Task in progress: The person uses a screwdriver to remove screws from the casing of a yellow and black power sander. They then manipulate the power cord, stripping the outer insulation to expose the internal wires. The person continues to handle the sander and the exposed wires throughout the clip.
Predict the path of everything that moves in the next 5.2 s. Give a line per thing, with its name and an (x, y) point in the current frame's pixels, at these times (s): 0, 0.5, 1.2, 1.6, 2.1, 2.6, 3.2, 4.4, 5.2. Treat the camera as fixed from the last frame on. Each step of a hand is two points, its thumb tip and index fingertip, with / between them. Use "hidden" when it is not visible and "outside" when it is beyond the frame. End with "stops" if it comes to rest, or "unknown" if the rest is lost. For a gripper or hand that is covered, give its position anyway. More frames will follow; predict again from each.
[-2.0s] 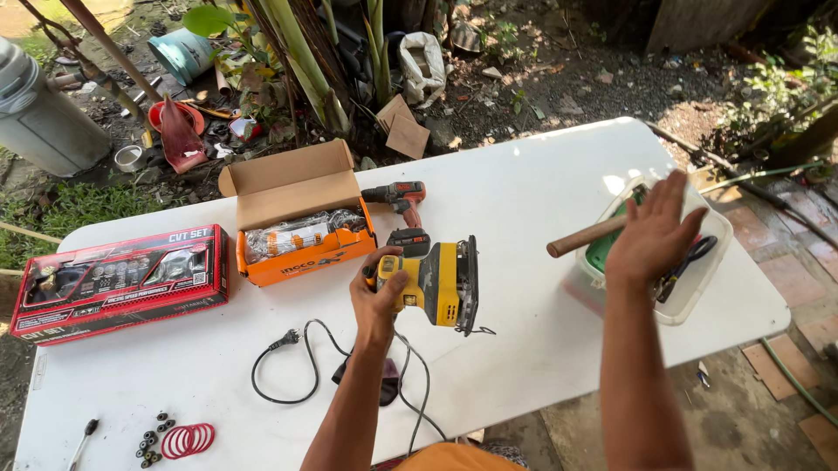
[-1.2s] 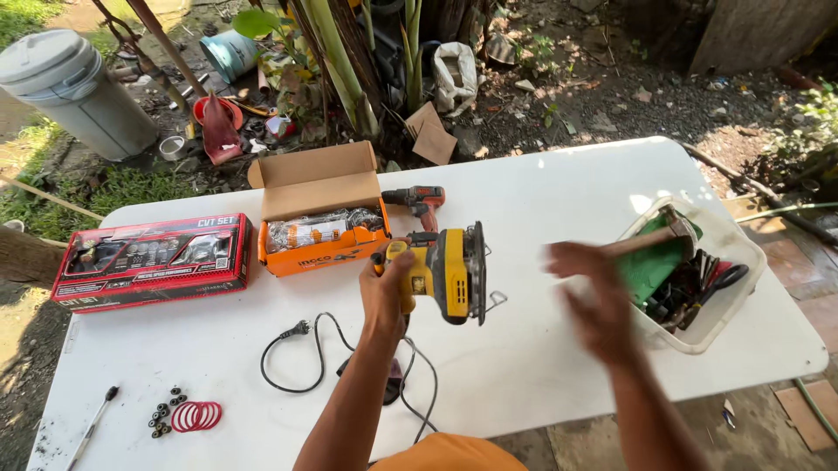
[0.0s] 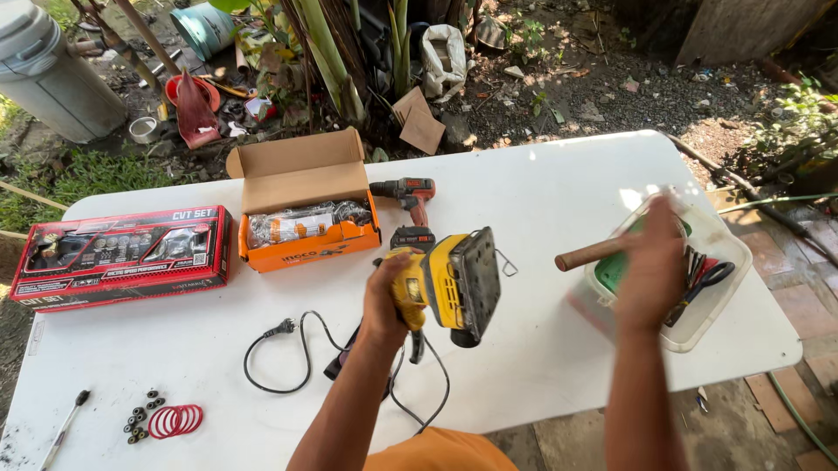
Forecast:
yellow and black power sander: (445, 284) (436, 279) (445, 271) (436, 277) (437, 264) (464, 270) (503, 285) (532, 274) (514, 276)
orange-handled screwdriver: hidden hidden hidden hidden hidden hidden hidden (518, 370) (502, 357)
left hand: (405, 259)/(419, 254) (406, 263)/(412, 252) (412, 268)/(450, 270) (424, 277)/(465, 287) (397, 262)/(438, 261) (434, 277)/(424, 254) (477, 276)/(464, 251) (542, 372)/(530, 355) (522, 360)/(512, 352)
right hand: (650, 240)/(645, 202) (689, 205)/(697, 170) (498, 293)/(518, 255) (467, 309)/(489, 289) (522, 285)/(530, 259) (647, 241)/(636, 205) (585, 238)/(614, 216) (562, 316)/(591, 251) (535, 313)/(560, 251)

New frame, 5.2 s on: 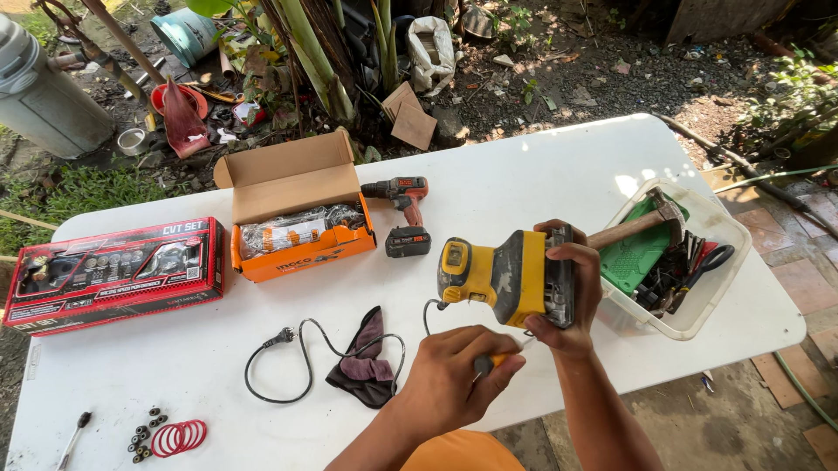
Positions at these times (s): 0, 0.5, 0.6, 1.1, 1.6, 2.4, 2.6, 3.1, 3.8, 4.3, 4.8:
yellow and black power sander: (505, 276) (516, 275) (510, 278) (520, 277) (509, 277) (522, 278) (531, 268) (513, 252) (512, 261) (522, 265) (525, 269)
orange-handled screwdriver: (498, 358) (516, 378) (531, 366) (518, 351) (504, 372) (519, 403) (491, 393) (503, 391) (502, 360) (468, 360) (484, 365)
left hand: (518, 361)/(507, 353) (534, 381)/(532, 362) (538, 386)/(537, 368) (533, 381)/(528, 362) (514, 382)/(514, 366) (535, 410)/(522, 393) (506, 408)/(494, 397) (512, 405)/(505, 395) (502, 377)/(501, 356) (486, 363)/(480, 349) (499, 371)/(493, 357)
right hand: (528, 313)/(552, 247) (568, 301)/(565, 234) (569, 296)/(560, 233) (585, 289)/(564, 234) (558, 278)/(558, 240) (567, 330)/(588, 256) (604, 270)/(581, 241) (569, 243)/(522, 241) (564, 252)/(512, 250) (570, 259)/(518, 255) (572, 259)/(513, 257)

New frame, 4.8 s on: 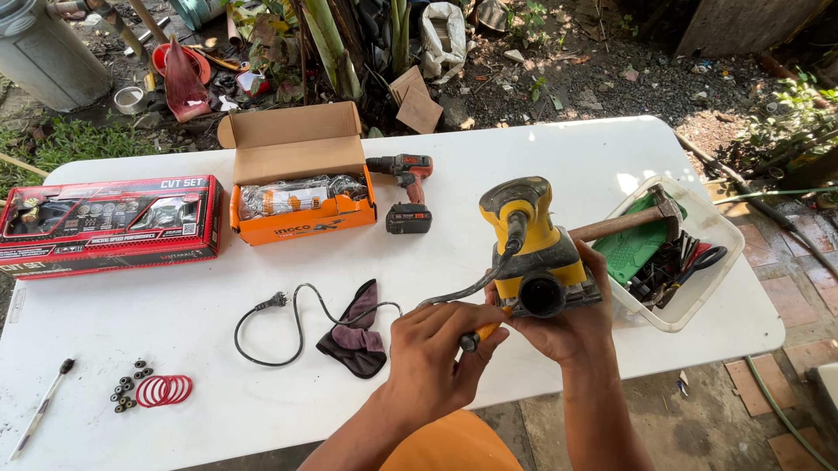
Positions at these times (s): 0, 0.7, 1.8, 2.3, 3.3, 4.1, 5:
yellow and black power sander: (530, 246) (557, 250) (555, 251) (539, 250) (559, 247) (565, 240) (475, 264)
orange-handled screwdriver: (487, 330) (455, 327) (479, 332) (519, 353) (505, 374) (424, 300) hidden
left hand: (501, 337)/(497, 322) (463, 341)/(457, 324) (492, 334)/(485, 322) (515, 348)/(513, 327) (515, 377)/(506, 359) (432, 304)/(431, 288) (432, 229)/(430, 229)
right hand: (577, 239)/(520, 233) (614, 247)/(543, 230) (608, 254)/(540, 235) (592, 247)/(522, 235) (576, 259)/(504, 255) (619, 251)/(614, 225) (564, 248)/(554, 196)

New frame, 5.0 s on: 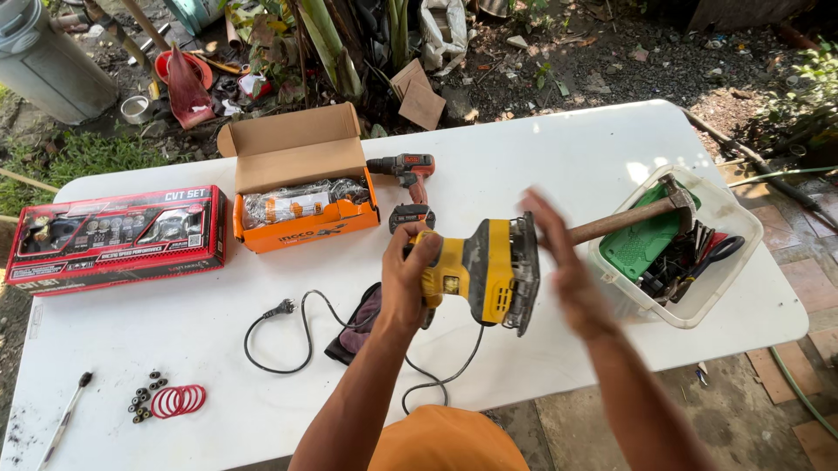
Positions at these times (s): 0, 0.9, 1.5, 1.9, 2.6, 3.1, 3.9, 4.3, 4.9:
yellow and black power sander: (478, 271) (488, 272) (490, 282) (549, 253) (600, 239) (500, 285) (257, 298) (265, 293) (266, 296)
purple and black cloth: (356, 327) (356, 327) (356, 327) (356, 327) (356, 327) (356, 327) (351, 312) (361, 307) outside
left hand: (431, 237)/(431, 236) (440, 233)/(448, 239) (436, 231)/(457, 254) (432, 264)/(475, 294) (237, 279)/(225, 298) (339, 326)/(335, 336) (268, 298)/(243, 276) (273, 307)/(245, 286) (274, 313)/(243, 294)
right hand: (568, 256)/(558, 199) (576, 246)/(547, 187) (549, 293)/(540, 217) (595, 267)/(591, 211) (656, 247)/(637, 211) (548, 289)/(510, 272) (329, 327)/(348, 301) (336, 317)/(355, 291) outside

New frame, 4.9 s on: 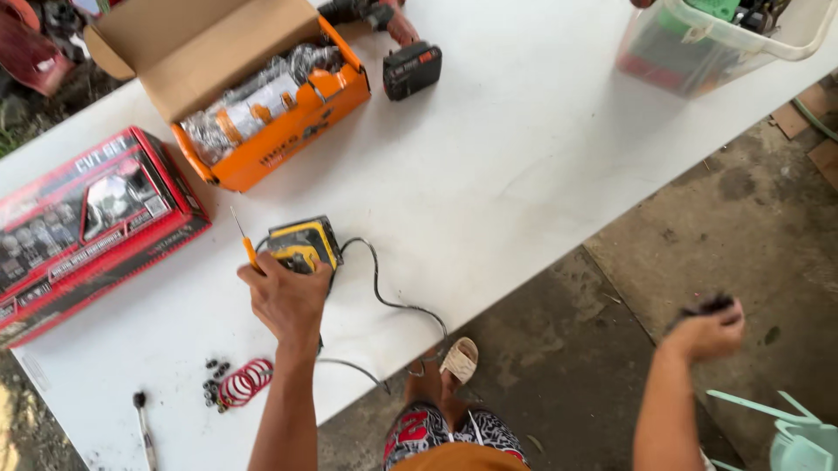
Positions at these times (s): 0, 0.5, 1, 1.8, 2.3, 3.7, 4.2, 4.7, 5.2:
yellow and black power sander: (300, 253) (310, 261) (304, 249) (306, 267) (317, 266) (418, 185) (523, 163) (594, 137) (505, 185)
orange-handled screwdriver: (249, 249) (258, 261) (250, 252) (247, 276) (261, 277) (274, 161) (460, 172) (529, 161) (473, 193)
purple and black cloth: (707, 311) (380, 205) (719, 284) (652, 136) (595, 162) (621, 132) stops
left hand: (320, 267)/(273, 262) (322, 274)/(275, 267) (318, 272)/(271, 260) (309, 291)/(271, 287) (326, 285)/(283, 282) (408, 246)/(326, 172) (544, 210)/(490, 174) (655, 182)/(576, 143) (545, 203)/(492, 183)
right hand: (732, 301)/(733, 292) (382, 240)/(369, 206) (722, 240)/(762, 233) (641, 161)/(652, 143) (591, 177)/(594, 160) (506, 252)/(474, 123) (543, 196)/(550, 117) (608, 122)/(589, 84) (511, 150)/(501, 166)

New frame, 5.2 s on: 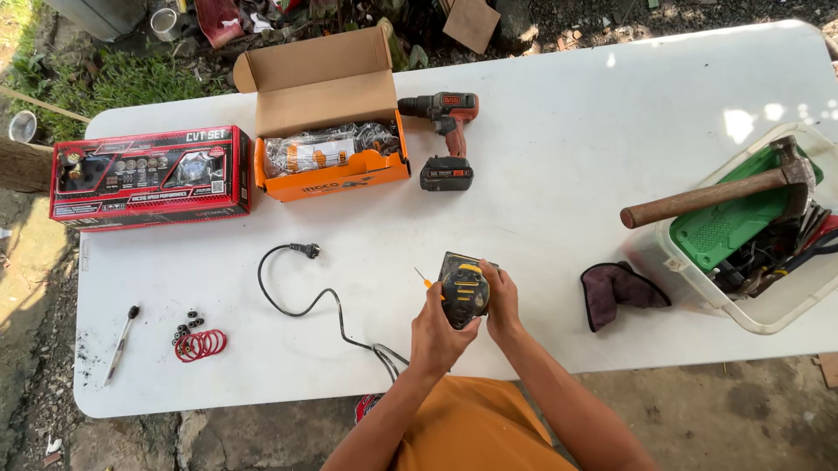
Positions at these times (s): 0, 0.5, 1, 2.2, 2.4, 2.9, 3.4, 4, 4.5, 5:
yellow and black power sander: (463, 288) (457, 289) (458, 274) (450, 245) (451, 244) (453, 247) (453, 246) (451, 252) (455, 253) (460, 254)
orange-handled screwdriver: (427, 283) (423, 279) (403, 295) hidden hidden hidden hidden hidden hidden hidden
left hand: (480, 321)/(445, 283) (465, 314)/(436, 284) (411, 299)/(409, 287) (438, 268)/(438, 269) (439, 266)/(439, 269) (443, 270)/(443, 270) (440, 273)/(442, 272) (439, 279)/(444, 274) (444, 275)/(445, 274) (451, 272)/(449, 279)
right hand: (487, 263)/(479, 270) (482, 285)/(487, 263) (448, 295)/(474, 257) (442, 263)/(475, 246) (443, 261)/(477, 245) (444, 262)/(477, 246) (445, 268)/(477, 251) (446, 268)/(476, 253) (449, 276)/(477, 258) (449, 274)/(481, 250)

